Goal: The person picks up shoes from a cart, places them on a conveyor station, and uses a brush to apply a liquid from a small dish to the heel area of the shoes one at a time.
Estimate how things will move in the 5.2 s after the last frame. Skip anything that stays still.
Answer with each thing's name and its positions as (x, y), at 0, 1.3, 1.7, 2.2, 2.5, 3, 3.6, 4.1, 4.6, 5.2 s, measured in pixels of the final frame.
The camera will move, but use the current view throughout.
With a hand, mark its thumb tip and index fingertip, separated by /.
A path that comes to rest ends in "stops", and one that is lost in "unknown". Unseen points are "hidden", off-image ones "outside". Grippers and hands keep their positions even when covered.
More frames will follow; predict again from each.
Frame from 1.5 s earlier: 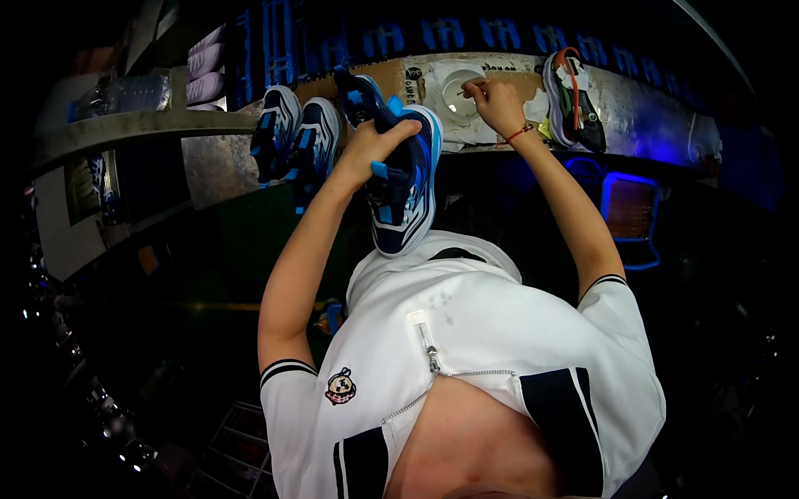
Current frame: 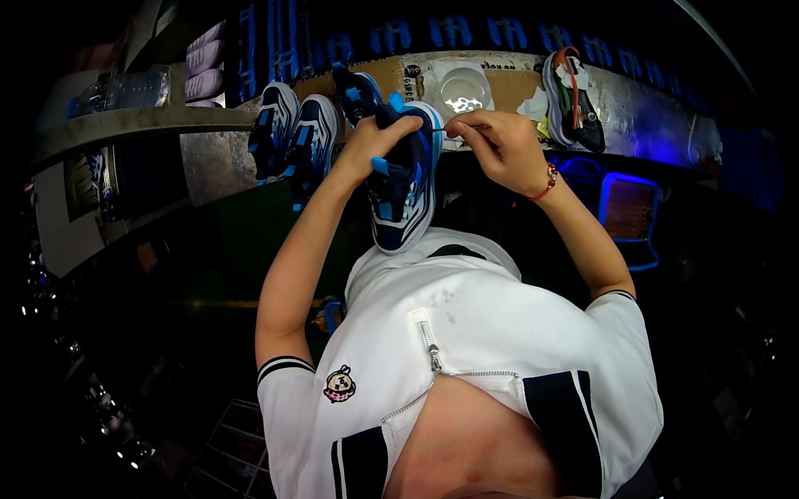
navy and blue sneaker: (404, 178) (408, 178) (406, 180) (407, 181) (405, 179) (414, 178) (407, 183) (387, 184) (252, 181) (283, 172)
navy and blue sneaker: (360, 99) (360, 99) (360, 99) (360, 99) (360, 99) (360, 99) (360, 99) (360, 99) (360, 99) (360, 120)
thin brush: (447, 128) (442, 108) (448, 124) (469, 90) (467, 93) (455, 103) (451, 124) (480, 92) (457, 94) (359, 77)
left hand: (417, 119)/(414, 133) (426, 120)/(421, 133) (424, 120)/(420, 134) (416, 119)/(412, 133) (413, 119)/(410, 134) (422, 118)/(419, 133) (423, 119)/(420, 131) (423, 113)/(418, 128) (235, 126)/(261, 121) (296, 125)/(307, 127)
right hand: (459, 127)/(455, 123) (455, 101)/(449, 98) (457, 125)/(457, 123) (473, 81)/(470, 87) (469, 85)/(467, 89) (463, 95)/(455, 97) (460, 118)/(455, 117) (501, 88)/(482, 89) (473, 100)/(458, 83) (358, 125)/(346, 89)

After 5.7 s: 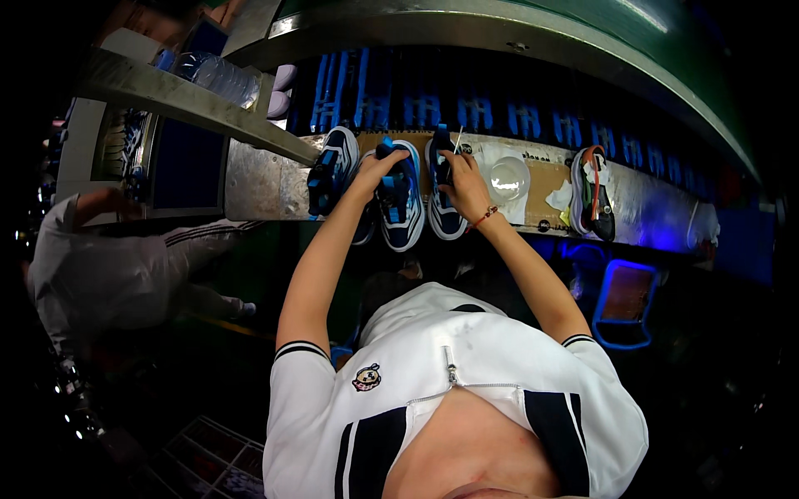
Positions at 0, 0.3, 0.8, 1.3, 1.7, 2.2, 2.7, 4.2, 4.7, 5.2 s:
navy and blue sneaker: (446, 185) (446, 188) (436, 187) (425, 197) (415, 187) stops
navy and blue sneaker: (363, 215) (363, 215) (363, 215) (362, 197) (366, 204) (370, 209) (420, 229) (446, 228) (447, 211) (406, 197)
navy and blue sneaker: (331, 170) (331, 170) (331, 170) (331, 170) (331, 170) (331, 170) (331, 170) (324, 218) (318, 205) (308, 229)
thin brush: (458, 141) (466, 143) (474, 142) (469, 158) (496, 175) (479, 167) hidden hidden hidden hidden
left hand: (406, 151)/(402, 158) (424, 147)/(418, 155) (380, 178)/(368, 164) (338, 250)/(352, 234) (349, 235)/(354, 220) (366, 201)/(357, 196) (452, 256)/(434, 247) (338, 204)/(314, 205) (342, 283)/(345, 269) (328, 304)/(346, 295)
right hand: (444, 188)/(442, 151) (449, 189)/(449, 153) (450, 182)/(453, 150) (465, 198)/(461, 168) (476, 207)/(475, 178) (448, 218)/(452, 173) (448, 263)/(442, 197) (476, 251)/(486, 189) (462, 236)/(472, 176) (422, 227)/(425, 165)

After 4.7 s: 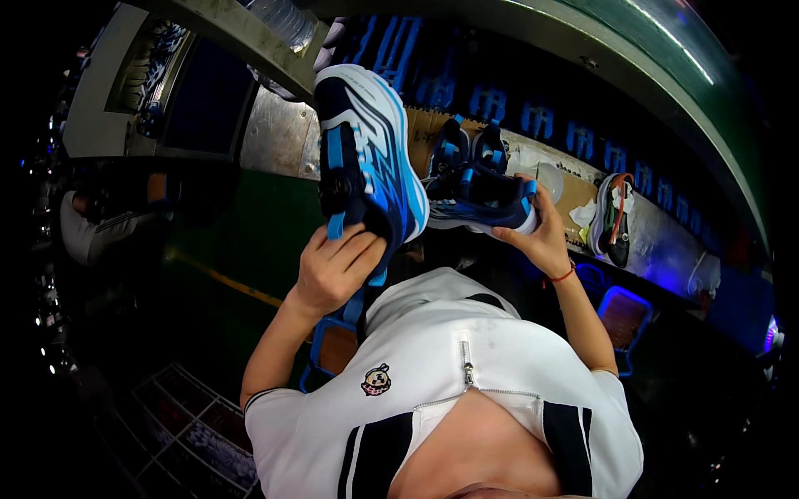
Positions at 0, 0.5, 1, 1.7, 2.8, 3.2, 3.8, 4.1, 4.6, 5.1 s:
navy and blue sneaker: (484, 203) (448, 180) (447, 179) (408, 144) (397, 163) (401, 155) stops
navy and blue sneaker: (368, 168) (346, 191) (356, 190) (316, 204) (335, 180) (349, 170) (350, 154) (356, 155) (366, 164) (353, 164)
thin brush: hidden hidden hidden hidden hidden hidden (508, 150) (525, 144) (604, 217) (548, 177)
left hand: (371, 255)/(378, 241) (346, 274)/(368, 267) (346, 276)/(359, 270) (326, 268)/(333, 256) (321, 226)/(333, 211) (336, 216)/(348, 201) (332, 209)/(345, 192) (335, 214)/(348, 198) (354, 223)/(357, 210) (345, 221)/(348, 206)
right hand: (495, 232)/(517, 176) (459, 214)/(475, 153) (457, 209)/(477, 153) (420, 171)/(447, 121) (421, 158)/(386, 127) (448, 112)/(431, 86) (496, 161)/(493, 149) (518, 161)/(515, 148) (592, 230)/(602, 219) (546, 197)/(547, 179)

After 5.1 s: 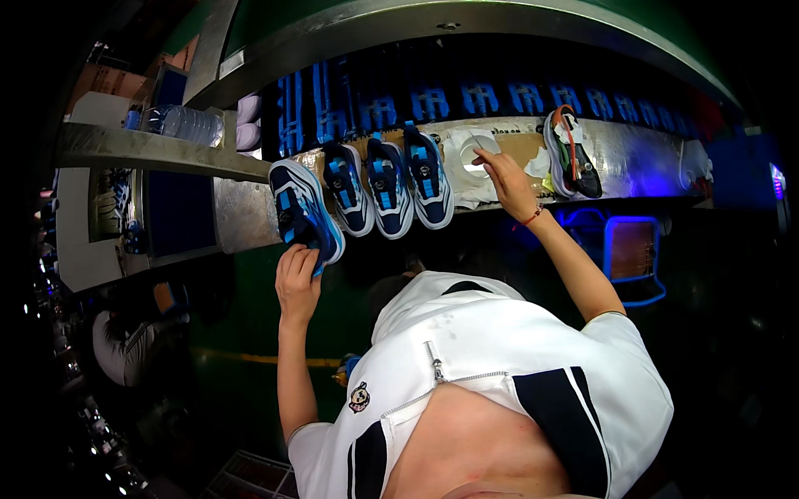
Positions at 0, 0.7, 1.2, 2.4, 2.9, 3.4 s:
navy and blue sneaker: (306, 215) (309, 202) (313, 197) (315, 205) stops
thin brush: (479, 147) (485, 168) (480, 169) (486, 181) stops
left hand: (318, 266)/(315, 252) (308, 252)/(313, 235) (308, 242)/(313, 227) (325, 189)/(336, 166) (322, 183)/(331, 167) (351, 186)/(352, 149)
right hand: (486, 167)/(478, 150) (493, 180)/(490, 166) (481, 190)/(475, 177) (485, 201)/(480, 187) (476, 195)/(470, 180) (481, 198)/(476, 184)

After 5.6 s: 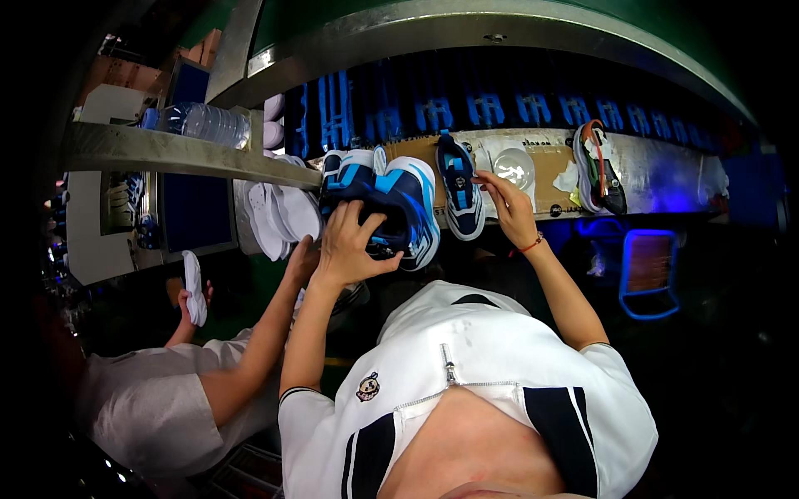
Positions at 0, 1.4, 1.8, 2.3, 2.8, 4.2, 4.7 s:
navy and blue sneaker: (406, 215) (475, 245) (486, 241) (485, 246) (482, 248) (476, 249) (474, 252)
navy and blue sneaker: (353, 193) (521, 195) (535, 185) (527, 195) (519, 198) (506, 200) (499, 204)
thin brush: (484, 177) (534, 154) (529, 182) (512, 191) (506, 202) (500, 190) (497, 200)
left hand: (396, 251)/(383, 218) (455, 273)/(436, 239) (468, 278)/(452, 237) (470, 283)/(454, 243) (468, 285)/(450, 245) (463, 280)/(444, 246) (462, 281)/(443, 247)
right hand: (489, 187)/(481, 172) (539, 150)/(528, 155) (534, 179)/(521, 180) (524, 192)/(518, 190) (517, 208)/(514, 205) (511, 188)/(501, 188) (512, 206)/(505, 203)

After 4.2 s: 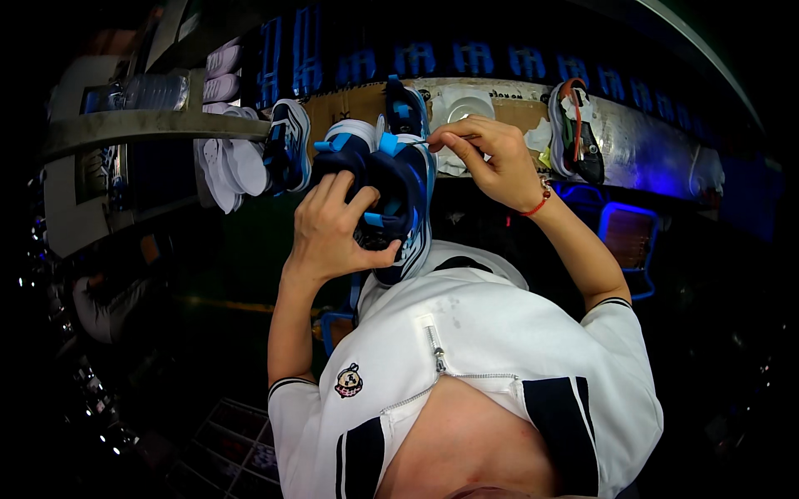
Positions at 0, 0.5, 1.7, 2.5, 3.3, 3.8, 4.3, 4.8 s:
navy and blue sneaker: (402, 207) (400, 210) (364, 156) (369, 152) (372, 192) (369, 200) (364, 204) (374, 207)
navy and blue sneaker: (345, 160) (336, 166) (318, 149) (300, 121) stops
thin brush: (433, 141) (430, 152) (489, 145) (483, 142) (476, 119) (469, 124) (490, 117) (452, 155)
left hand: (391, 239)/(371, 201) (391, 240)/(370, 203) (355, 158)/(339, 132) (380, 138)/(356, 124) (354, 158)/(364, 139) (366, 161)/(361, 146) (366, 170)/(357, 152) (378, 180)/(374, 150)
right hand: (447, 138)/(436, 138) (448, 160)/(441, 156) (499, 141)/(484, 143) (495, 140)/(482, 142) (475, 118)/(472, 116) (470, 120)/(472, 120) (495, 115)/(487, 116) (462, 143)/(446, 151)

